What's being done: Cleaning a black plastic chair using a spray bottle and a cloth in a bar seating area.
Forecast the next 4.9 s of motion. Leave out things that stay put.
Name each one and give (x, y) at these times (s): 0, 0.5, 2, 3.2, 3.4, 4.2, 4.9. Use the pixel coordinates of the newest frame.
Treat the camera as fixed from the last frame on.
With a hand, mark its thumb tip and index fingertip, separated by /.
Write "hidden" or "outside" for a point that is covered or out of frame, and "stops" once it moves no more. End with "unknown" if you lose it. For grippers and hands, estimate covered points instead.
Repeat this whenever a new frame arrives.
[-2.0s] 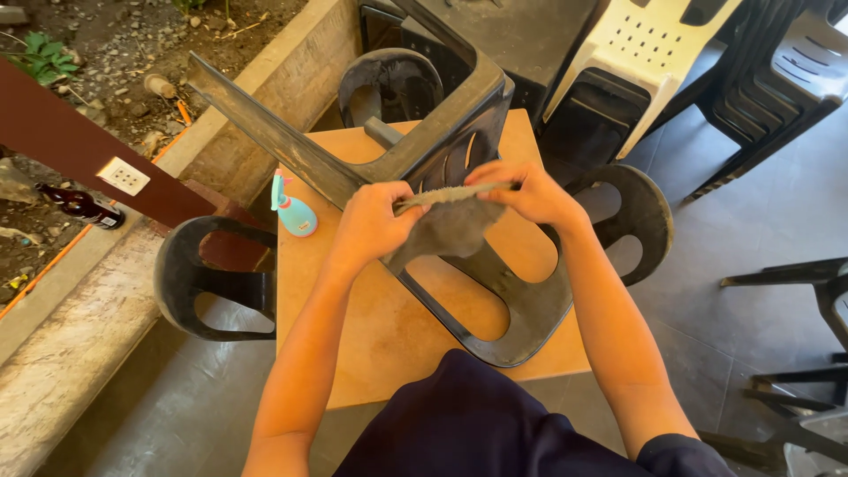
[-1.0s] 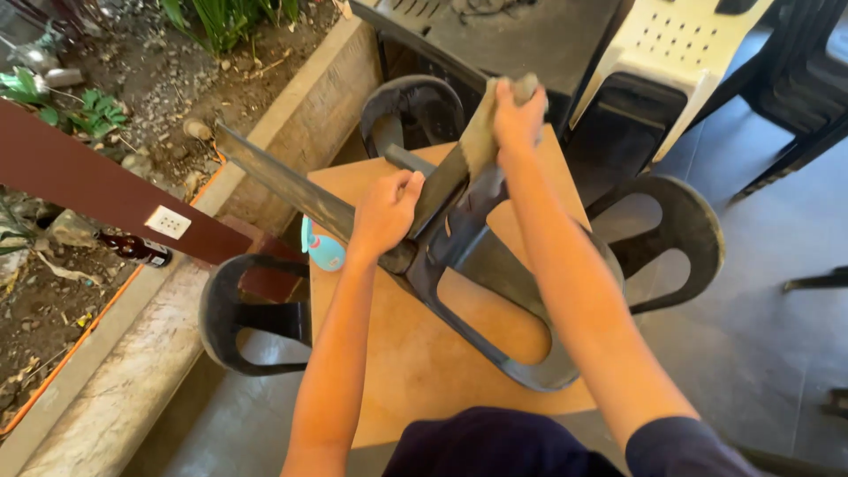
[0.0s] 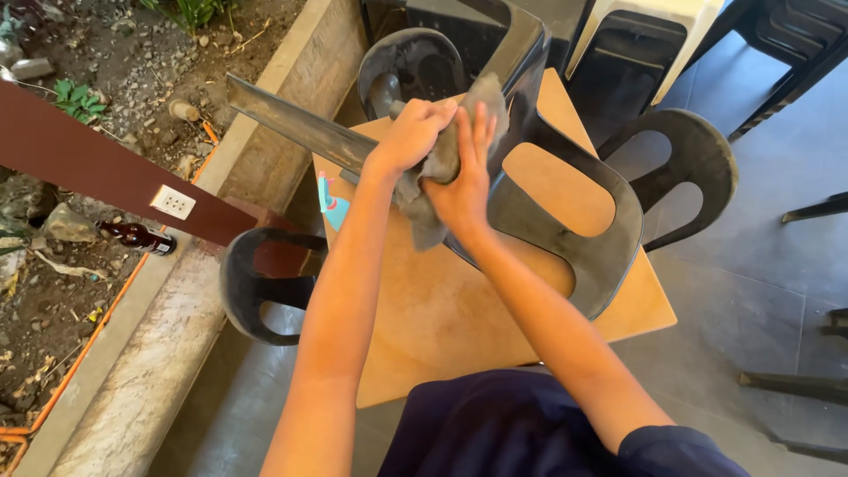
black plastic chair: (496, 166) (493, 166) (522, 127) (517, 124) (526, 113) (536, 116) (530, 134)
grey-green cleaning cloth: (448, 156) (442, 168) (532, 90) (511, 154) (489, 188) (467, 180) (486, 161)
left hand: (456, 102)/(441, 140) (445, 100)/(442, 136) (474, 110)/(449, 116) (497, 109)/(474, 105) (495, 115)/(471, 102) (499, 121)/(470, 98) (483, 126)/(463, 89)
right hand: (427, 179)/(462, 110) (426, 183)/(447, 137) (536, 71)/(534, 67) (518, 133)/(531, 122) (498, 170)/(504, 158) (447, 193)/(463, 176) (454, 180)/(461, 174)

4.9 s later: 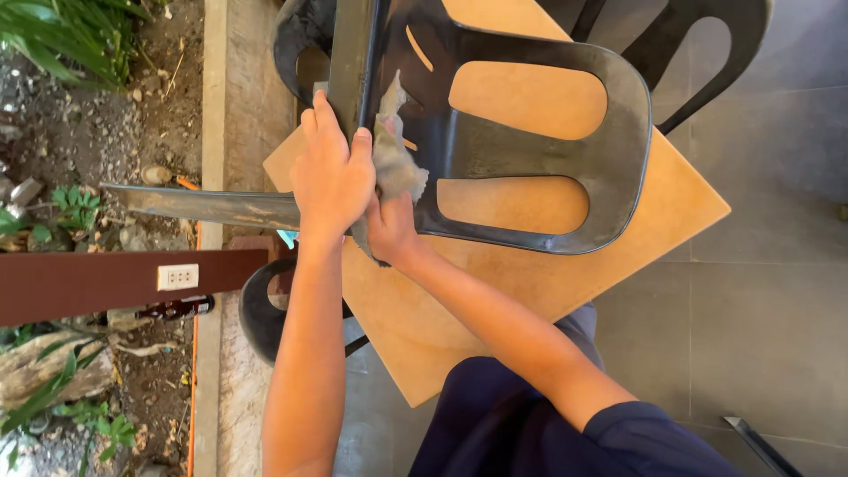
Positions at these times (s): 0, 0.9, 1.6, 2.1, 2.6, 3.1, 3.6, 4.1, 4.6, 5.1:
black plastic chair: (424, 113) (414, 101) (398, 136) (395, 141) (411, 144) (407, 144) (399, 175) (397, 169) (418, 167) (438, 174)
grey-green cleaning cloth: (394, 159) (408, 192) (448, 226) (464, 230) (572, 217) (579, 163) (577, 167) (448, 144) (557, 172) (571, 116)
left hand: (360, 134)/(320, 96) (353, 135)/(312, 93) (345, 124)/(308, 104) (345, 133)/(310, 114) (405, 158)/(392, 137) (549, 214)/(535, 231) (570, 217)/(556, 222) (568, 219)/(557, 225) (543, 194)/(527, 192) (552, 166)/(519, 166)
right hand: (366, 199)/(373, 186) (412, 228)/(401, 198) (421, 244)/(409, 206) (436, 232)/(429, 208) (568, 251)/(555, 206) (584, 182)/(563, 153) (569, 196)/(548, 164) (441, 158)/(423, 132) (565, 202)/(539, 190) (587, 98)/(571, 120)

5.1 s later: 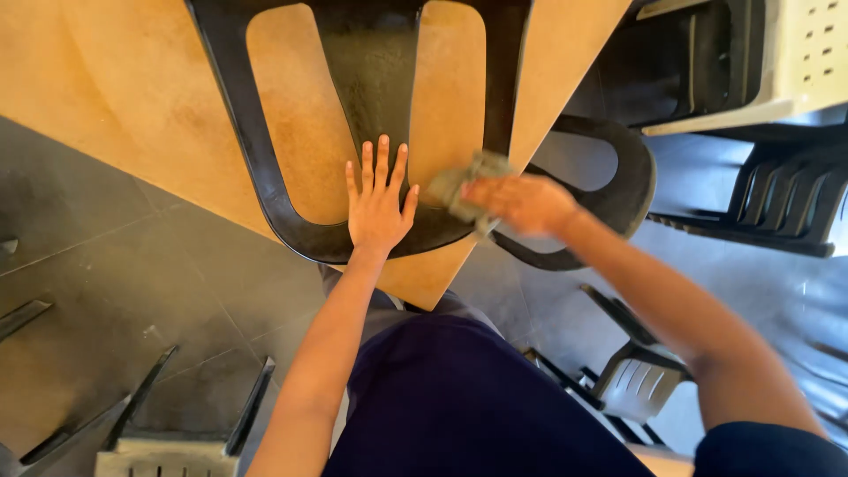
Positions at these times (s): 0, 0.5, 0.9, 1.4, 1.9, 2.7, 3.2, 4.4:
black plastic chair: (364, 27) (366, 8) (369, 14) outside outside outside outside outside
grey-green cleaning cloth: (470, 189) (497, 53) (475, 208) outside outside outside outside outside
left hand: (414, 185)/(405, 145) (418, 190)/(409, 149) (426, 198)/(420, 158) outside outside outside outside outside
right hand: (492, 201)/(466, 190) (488, 101)/(482, 58) (462, 227)/(462, 208) outside outside outside outside outside

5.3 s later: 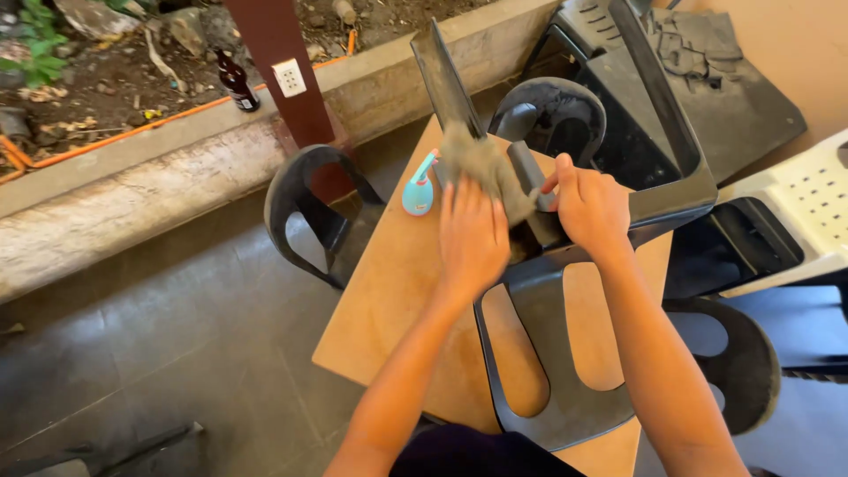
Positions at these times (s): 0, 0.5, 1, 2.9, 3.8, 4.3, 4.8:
black plastic chair: (556, 258) (533, 248) (527, 258) (548, 262) (594, 268) (608, 272) (606, 268)
grey-green cleaning cloth: (480, 170) (449, 104) (456, 152) (499, 215) (572, 249) (664, 231) (672, 226)
left hand: (499, 201)/(490, 192) (462, 145)/(457, 121) (468, 184)/(470, 173) (519, 247)/(506, 218) (585, 263)/(578, 216) (672, 252)/(663, 200) (672, 251)/(667, 214)
right hand: (560, 163)/(548, 197) (528, 209)/(552, 235) (518, 215)/(546, 243) (544, 193)/(561, 226) (629, 206)/(643, 188) (734, 190)/(728, 175) (742, 195)/(746, 181)

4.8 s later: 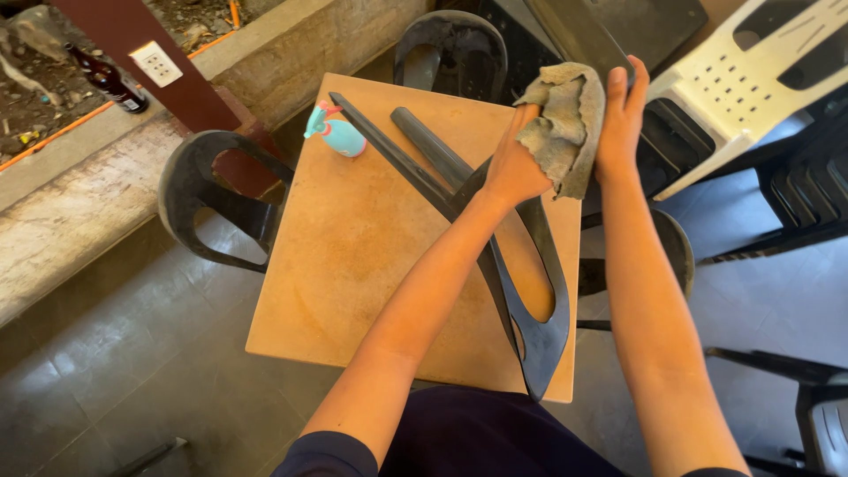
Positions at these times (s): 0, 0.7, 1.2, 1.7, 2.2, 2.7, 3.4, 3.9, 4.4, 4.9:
black plastic chair: (523, 186) (523, 182) (514, 212) (503, 204) (471, 185) stops
grey-green cleaning cloth: (563, 126) (519, 156) (512, 172) (401, 179) (328, 162) (345, 176) (395, 416) outside outside outside
turquoise spray bottle with pink nozzle: (338, 133) (338, 133) (338, 133) (338, 133) (324, 125) (331, 151) (403, 394) outside outside outside
left hand: (568, 151)/(556, 115) (538, 166)/(524, 129) (523, 177)/(504, 136) (416, 190)/(399, 163) (324, 165)/(312, 131) (340, 181)/(342, 153) (393, 409)/(407, 389) outside outside outside
right hand: (616, 79)/(622, 65) (508, 217)/(505, 242) (513, 216)/(503, 240) (415, 206)/(426, 177) (350, 183)/(359, 154) (346, 190)/(344, 161) (400, 436)/(412, 383) outside outside outside

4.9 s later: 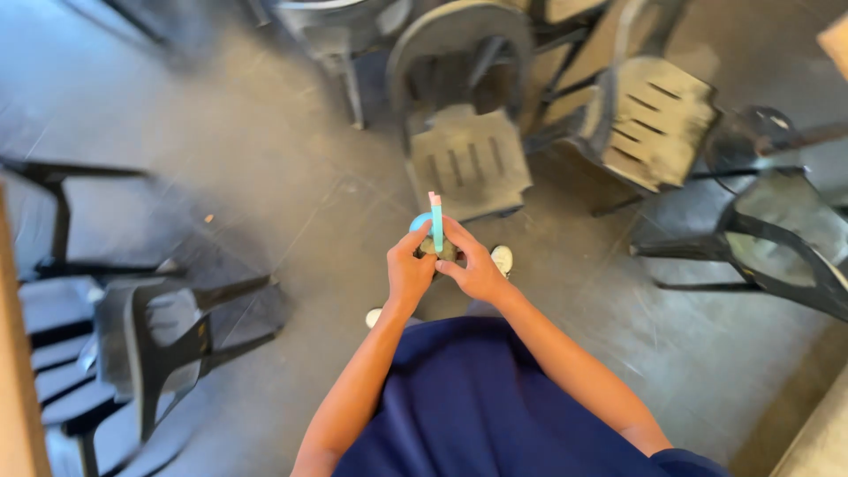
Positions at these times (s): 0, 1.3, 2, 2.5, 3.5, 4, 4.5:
grey-green cleaning cloth: (439, 248) (812, 468) (744, 412) (508, 389) outside outside outside
turquoise spray bottle with pink nozzle: (431, 224) (841, 451) (823, 384) (823, 384) hidden hidden hidden
left hand: (434, 247)/(429, 224) (797, 458)/(816, 443) (724, 406)/(727, 378) (493, 412)/(485, 387) outside outside outside
right hand: (434, 264)/(435, 220) outside/(844, 462) (751, 419)/(767, 401) (531, 369)/(519, 366) outside outside outside

